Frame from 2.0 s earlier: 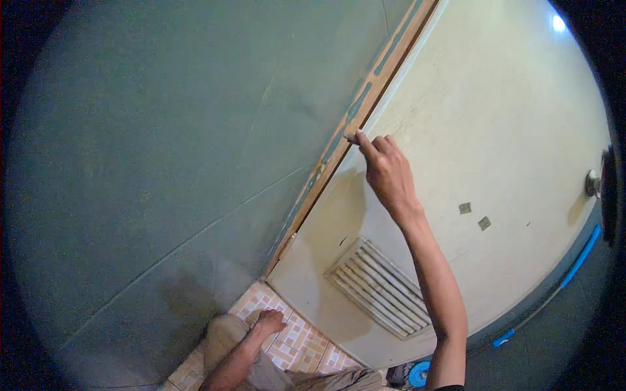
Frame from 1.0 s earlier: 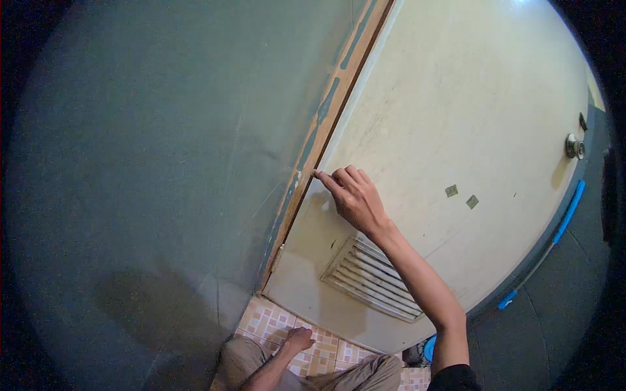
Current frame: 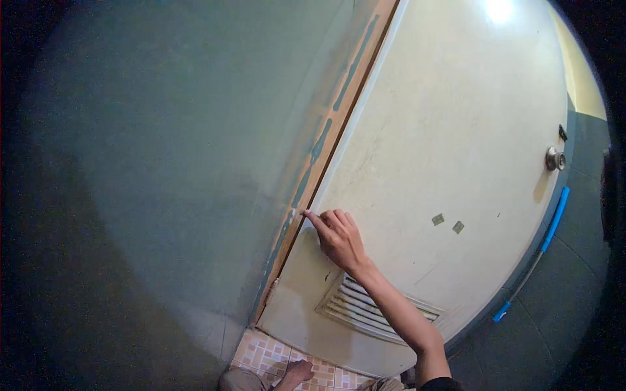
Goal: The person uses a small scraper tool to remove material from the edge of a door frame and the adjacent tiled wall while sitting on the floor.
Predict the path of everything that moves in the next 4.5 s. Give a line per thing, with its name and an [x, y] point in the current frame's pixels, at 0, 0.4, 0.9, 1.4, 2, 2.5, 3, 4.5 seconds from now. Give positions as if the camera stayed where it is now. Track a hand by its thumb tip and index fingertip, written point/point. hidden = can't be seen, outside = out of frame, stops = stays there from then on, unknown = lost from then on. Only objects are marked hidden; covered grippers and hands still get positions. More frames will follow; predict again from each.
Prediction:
small scraper tool: [302, 212] [308, 188] [303, 187] [287, 231] [267, 279] [282, 248] [270, 265] [268, 268]
left hand: [312, 374]/[306, 370] [313, 373]/[306, 368] [316, 373]/[307, 367] [312, 374]/[305, 369] [312, 373]/[305, 368] [308, 374]/[302, 370] [306, 373]/[300, 368] [301, 369]/[294, 365]
right hand: [326, 229]/[310, 212] [325, 202]/[315, 187] [318, 203]/[313, 187] [294, 251]/[290, 233] [278, 295]/[270, 278] [288, 265]/[284, 251] [283, 284]/[274, 265] [281, 286]/[272, 269]

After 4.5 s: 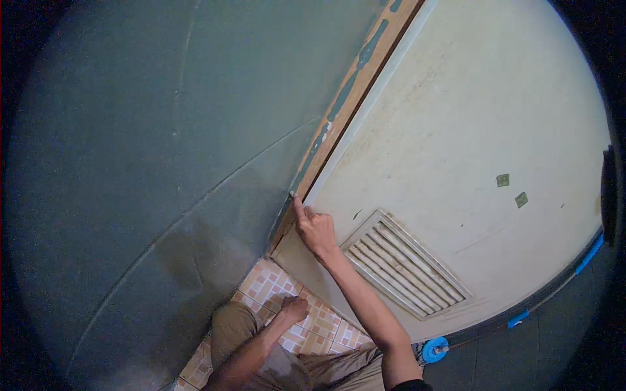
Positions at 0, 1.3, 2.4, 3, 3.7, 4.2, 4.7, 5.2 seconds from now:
small scraper tool: [293, 195] [305, 179] [306, 171] [307, 174] [290, 202] [312, 159] [297, 191] [309, 166]
right hand: [306, 218]/[298, 196] [305, 189]/[312, 191] [308, 179]/[312, 182] [309, 180]/[311, 186] [292, 210]/[297, 213] [316, 168]/[319, 171] [299, 197]/[302, 203] [313, 174]/[316, 181]

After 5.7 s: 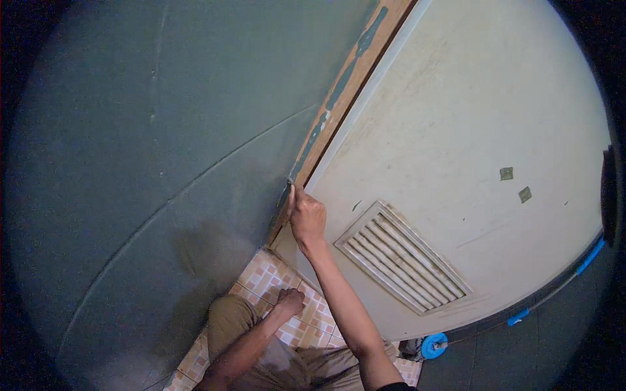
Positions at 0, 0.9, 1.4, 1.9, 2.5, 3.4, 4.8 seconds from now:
small scraper tool: [291, 182] [294, 185] [310, 143] [289, 186] [306, 158] [304, 159] [295, 172]
right hand: [294, 190]/[298, 193] [295, 193]/[298, 195] [314, 150]/[318, 157] [293, 192]/[297, 194] [306, 167]/[310, 176] [306, 169]/[309, 176] [295, 182]/[299, 185]

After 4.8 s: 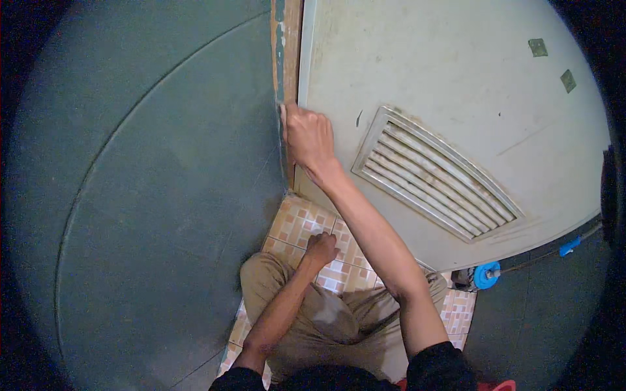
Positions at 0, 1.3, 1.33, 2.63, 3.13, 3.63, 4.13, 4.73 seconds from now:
small scraper tool: [282, 104] [283, 96] [282, 97] [281, 114] [278, 107] [279, 68] [280, 108] [286, 65]
right hand: [285, 114]/[291, 116] [286, 103]/[295, 111] [286, 105]/[295, 112] [286, 122]/[292, 126] [282, 114]/[291, 120] [286, 83]/[290, 89] [281, 114]/[293, 123] [289, 70]/[297, 83]

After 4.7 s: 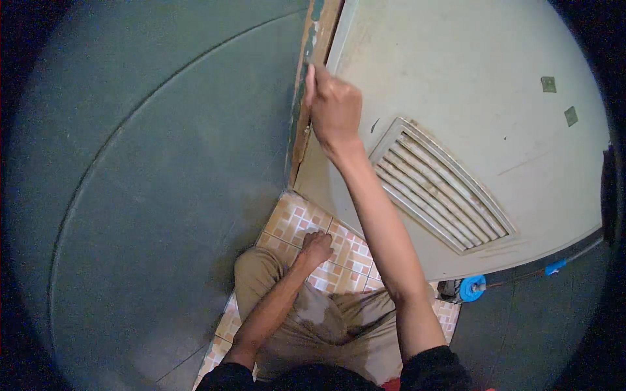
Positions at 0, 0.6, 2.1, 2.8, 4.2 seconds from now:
small scraper tool: [310, 64] [312, 42] [296, 108] stops
right hand: [312, 69]/[317, 82] [312, 51]/[321, 61] [299, 121]/[307, 126] [294, 120]/[304, 130] [299, 115]/[308, 122]

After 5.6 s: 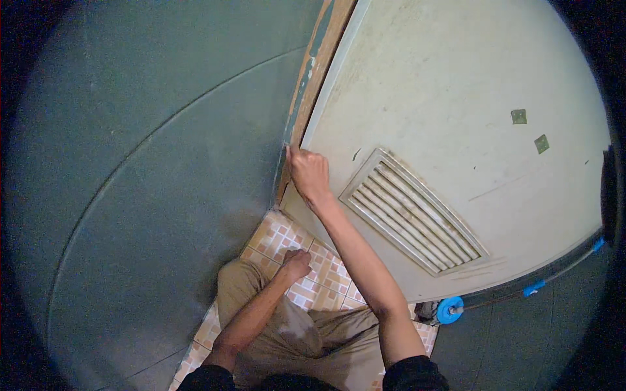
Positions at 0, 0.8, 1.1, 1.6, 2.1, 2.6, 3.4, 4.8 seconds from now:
small scraper tool: [288, 146] [287, 149] [295, 128] [289, 147] [292, 147] [293, 124] [289, 127] [303, 107]
right hand: [290, 150]/[296, 151] [292, 151]/[298, 152] [294, 139]/[302, 141] [295, 147]/[301, 148] [295, 150]/[302, 152] [296, 134]/[302, 142] [292, 137]/[299, 141] [305, 122]/[310, 121]

